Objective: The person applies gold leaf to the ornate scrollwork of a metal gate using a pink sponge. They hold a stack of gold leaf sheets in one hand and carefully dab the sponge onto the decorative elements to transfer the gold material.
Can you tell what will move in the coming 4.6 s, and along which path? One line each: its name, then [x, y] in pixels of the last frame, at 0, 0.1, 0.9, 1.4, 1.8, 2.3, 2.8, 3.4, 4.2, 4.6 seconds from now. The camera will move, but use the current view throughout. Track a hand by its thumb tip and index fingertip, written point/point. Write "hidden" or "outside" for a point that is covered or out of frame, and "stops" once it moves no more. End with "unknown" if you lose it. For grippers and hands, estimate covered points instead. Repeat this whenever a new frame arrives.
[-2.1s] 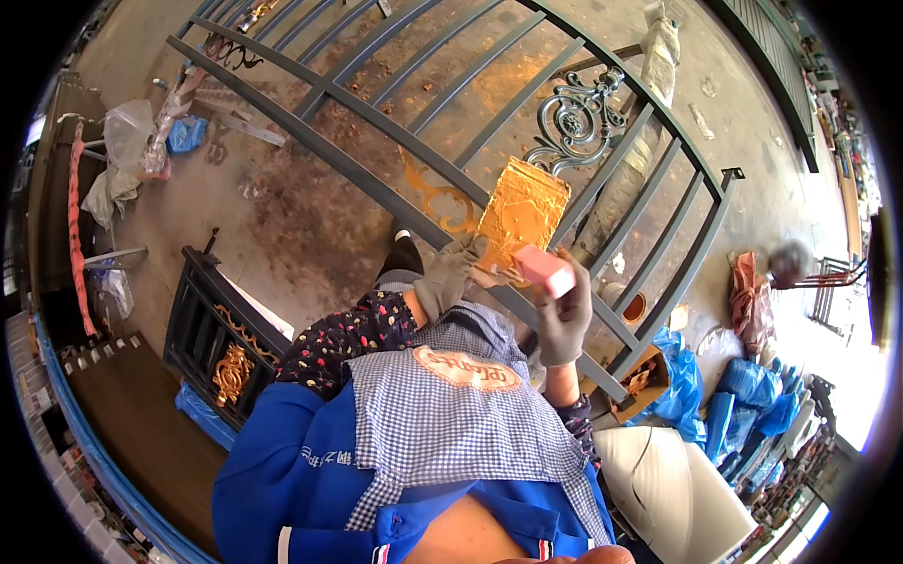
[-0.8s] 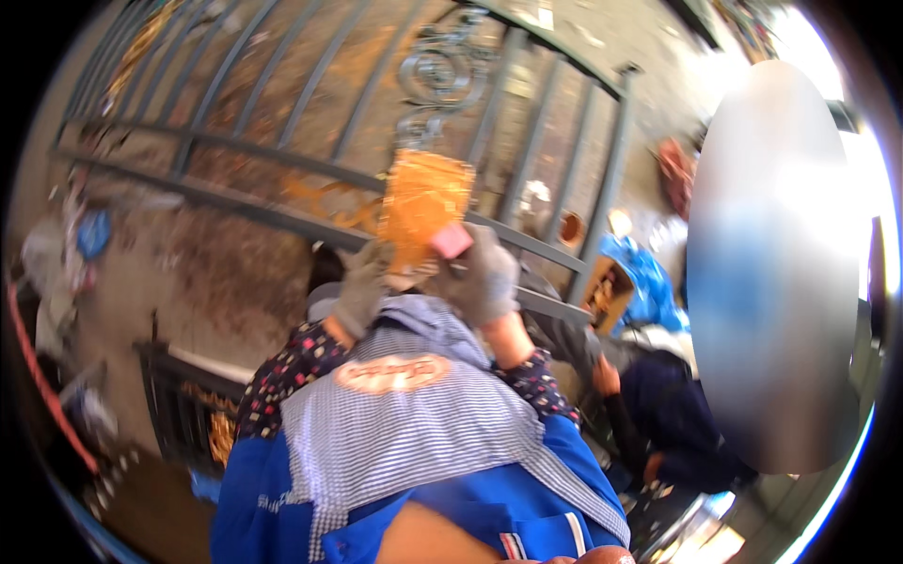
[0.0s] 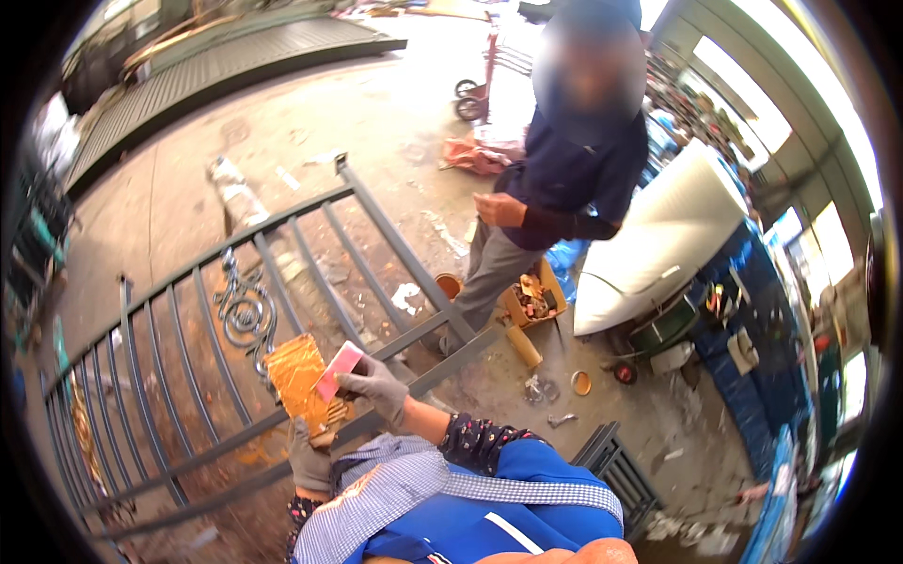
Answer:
gold-coated cardboard stack: [302, 385] [310, 381] [335, 418] [388, 426] [468, 405] [471, 421] [457, 413] [373, 457] [337, 463] [337, 457]
pink sponge: [337, 371] [349, 368] [381, 441] [441, 446] [524, 418] [523, 414] [527, 411] [534, 372] [449, 376] [452, 371]
left hand: [298, 420]/[309, 406] [301, 412]/[314, 398] [319, 454]/[344, 441] [374, 465]/[390, 441] [452, 440]/[465, 424] [461, 456]/[474, 438] [449, 450]/[460, 436] [381, 488]/[376, 464] [349, 496]/[346, 475] [347, 488]/[345, 469]
right hand: [337, 376]/[334, 367] [350, 372]/[346, 361] [383, 450]/[376, 428] [443, 455]/[427, 436] [530, 423]/[518, 410] [530, 418]/[515, 409] [536, 415]/[522, 403] [546, 373]/[534, 369] [442, 384]/[448, 366] [444, 378]/[452, 364]

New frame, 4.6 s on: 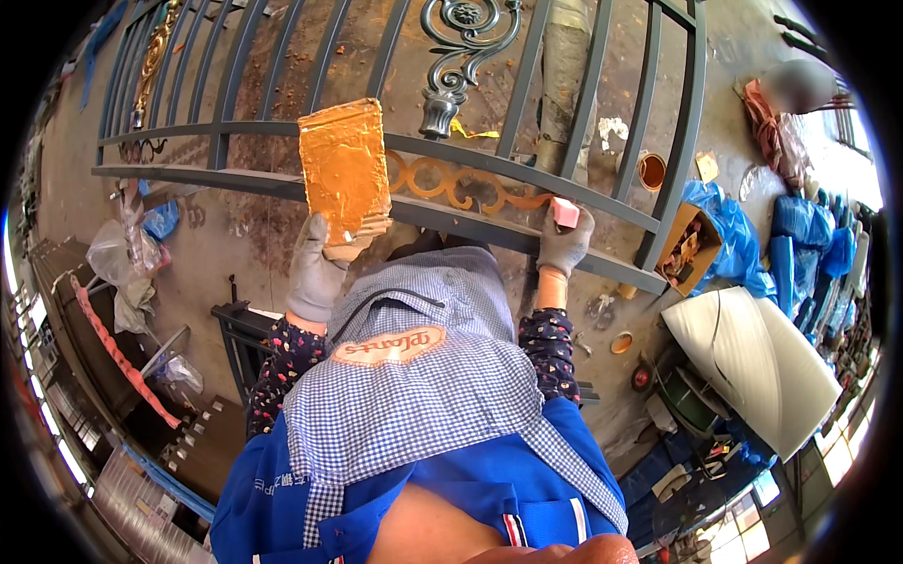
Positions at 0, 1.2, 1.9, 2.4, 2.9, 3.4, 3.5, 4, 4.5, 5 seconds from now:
gold-coated cardboard stack: [346, 173] [334, 174] [324, 179] [320, 187] [318, 191] [308, 195] [308, 195] [303, 196] [298, 207] [294, 210]
pink sponge: [564, 213] [522, 203] [523, 200] [522, 202] [519, 202] [529, 197] [526, 189] [483, 187] stops
left hand: [314, 217]/[344, 193] [307, 216]/[337, 193] [302, 223]/[328, 199] [300, 231]/[322, 207] [297, 233]/[327, 208] [291, 236]/[321, 207] [291, 237]/[320, 210] [284, 242]/[314, 209] [287, 253]/[310, 223] [284, 254]/[306, 227]
right hand: [550, 209]/[572, 207] [516, 206]/[528, 189] [527, 203]/[526, 185] [528, 197]/[516, 185] [521, 191]/[504, 192] [535, 189]/[517, 182] [532, 186]/[515, 175] [490, 181]/[471, 176] [493, 177]/[470, 169] [491, 181]/[469, 177]

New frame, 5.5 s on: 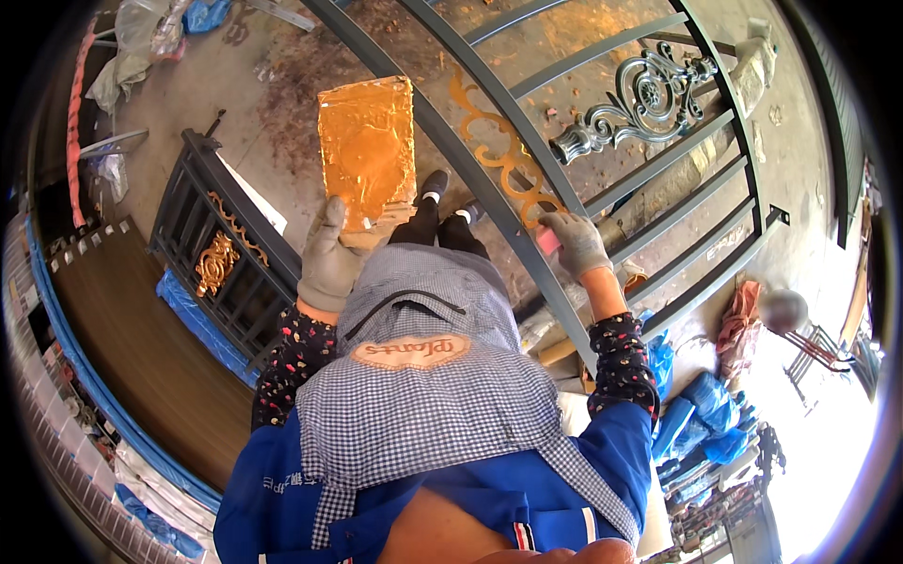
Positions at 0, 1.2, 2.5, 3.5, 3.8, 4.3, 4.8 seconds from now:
gold-coated cardboard stack: [367, 155] [374, 159] [214, 47] outside outside outside outside
pink sponge: [547, 241] [555, 258] [555, 159] [526, 147] [519, 141] [524, 132] outside
left hand: [332, 197]/[368, 173] [337, 210]/[370, 180] [179, 94]/[209, 74] outside outside outside outside
right hand: [554, 237]/[542, 221] [565, 256]/[554, 236] [540, 151]/[567, 163] [513, 133]/[536, 156] [508, 126]/[530, 147] [508, 123]/[535, 136] outside

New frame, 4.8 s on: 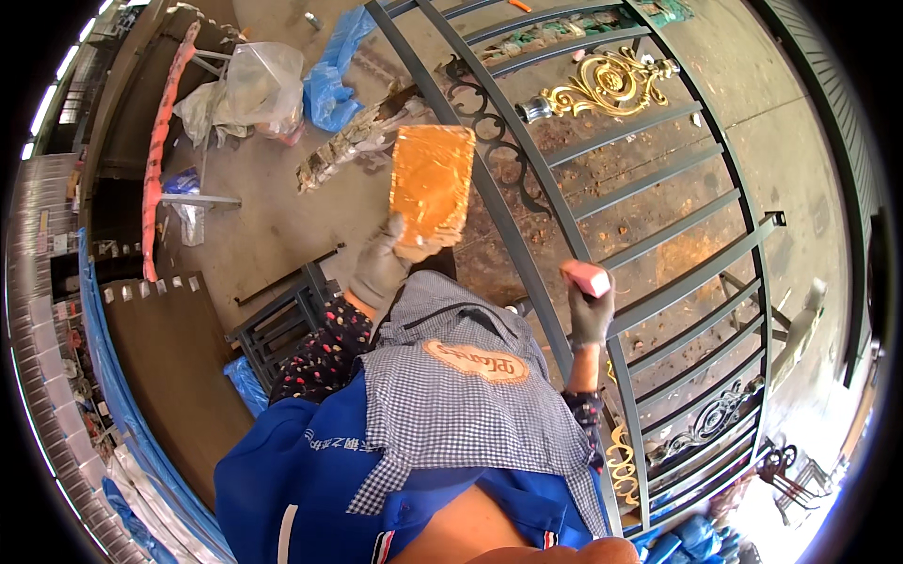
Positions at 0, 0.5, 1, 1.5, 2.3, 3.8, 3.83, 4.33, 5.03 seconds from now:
gold-coated cardboard stack: [430, 188] [349, 95] [324, 104] [330, 95] [330, 55] [351, 31] [352, 30] [373, 40] [367, 42]
pink sponge: [584, 278] [505, 148] [462, 76] [475, 95] [483, 99] [337, 58] [338, 56] [355, 71] [347, 74]
left hand: [395, 216]/[428, 204] [315, 117]/[343, 112] [295, 126]/[313, 124] [304, 116]/[322, 113] [303, 71]/[325, 69] [330, 56]/[353, 45] [335, 57]/[355, 46] [344, 65]/[363, 57] [334, 67]/[352, 60]
right hand: [571, 280]/[591, 266] [491, 151]/[511, 143] [457, 81]/[461, 68] [475, 101]/[475, 86] [480, 100]/[482, 97] [498, 168]/[508, 171] [501, 168]/[507, 174] [511, 168]/[512, 180] [427, 118]/[457, 115]

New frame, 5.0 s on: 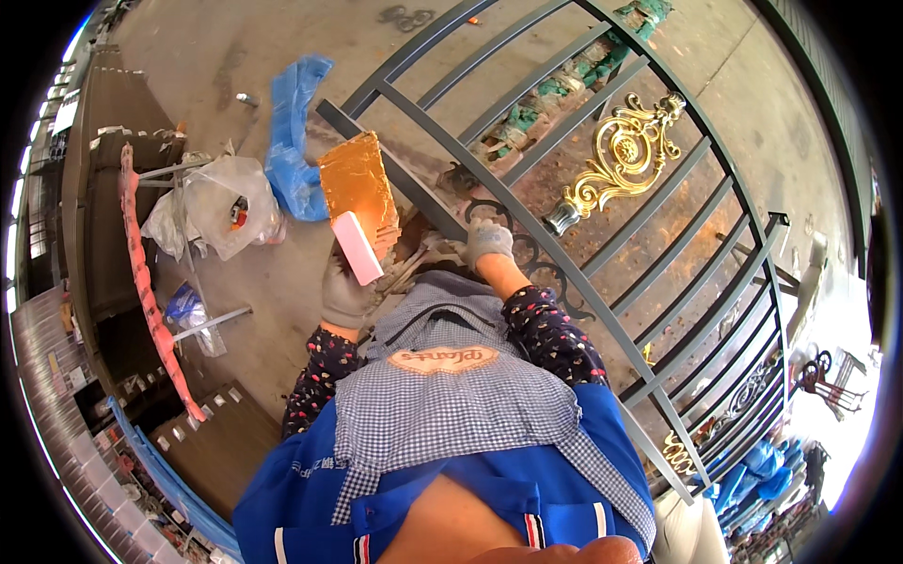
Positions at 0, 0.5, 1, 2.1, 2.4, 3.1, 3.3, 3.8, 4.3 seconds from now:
gold-coated cardboard stack: [360, 195] [348, 199] [367, 182] [363, 165] [360, 168] [400, 169] [441, 159] stops
pink sponge: [357, 248] [348, 253] [359, 236] [357, 220] [357, 224] [391, 220] [428, 213] [402, 222] [431, 214]
left hand: [336, 242]/[353, 226] [342, 254]/[348, 235] [343, 231]/[358, 213] [339, 213]/[356, 199] [333, 220]/[353, 193] [377, 210]/[394, 193] [407, 199]/[423, 184] [401, 187]/[429, 183] [397, 186]/[423, 185]
right hand: [450, 247]/[476, 229] [485, 280]/[510, 267] [515, 307]/[537, 299] [552, 318]/[551, 325] [555, 317]/[554, 324] [562, 316]/[566, 320] [522, 284]/[525, 267] [417, 252]/[406, 217] [418, 221]/[445, 192]

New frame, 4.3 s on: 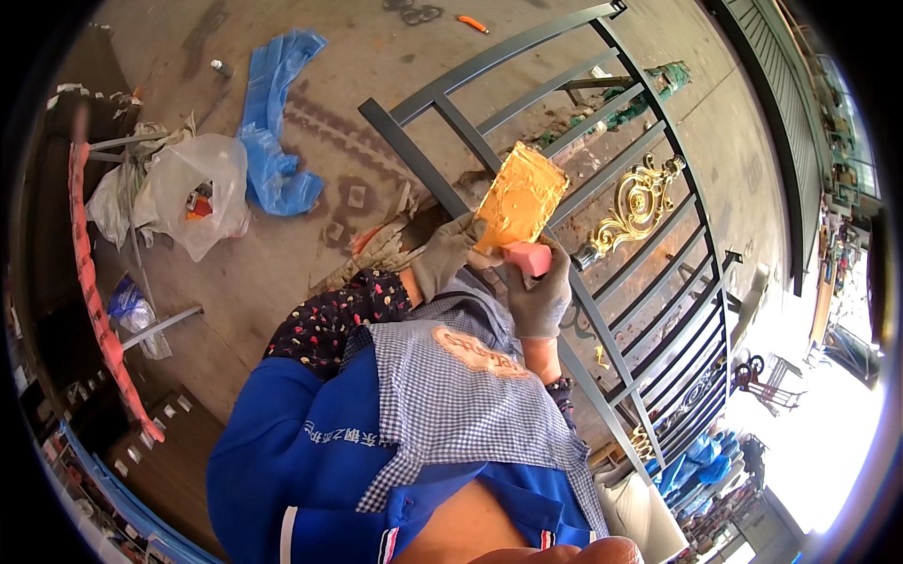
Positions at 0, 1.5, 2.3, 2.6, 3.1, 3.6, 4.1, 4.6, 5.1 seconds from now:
gold-coated cardboard stack: [519, 200] [493, 210] [395, 202] [395, 202] [396, 200] [394, 196] [394, 194] [393, 194] [402, 193]
pink sponge: [526, 258] [519, 257] [505, 218] [515, 229] [514, 223] [509, 207] [507, 203] [510, 206] [520, 221]
left hand: [479, 220]/[495, 220] [455, 232]/[467, 228] [369, 225]/[386, 218] [368, 227]/[385, 218] [370, 223]/[387, 216] [368, 216]/[386, 213] [370, 213]/[388, 208] stops
right hand: [509, 262]/[544, 241] [511, 259]/[536, 243] [499, 226]/[513, 209] [505, 234]/[521, 220] [503, 225]/[526, 220] [495, 205]/[520, 208] [495, 202]/[518, 207] [499, 205]/[519, 212] [507, 218]/[531, 225]

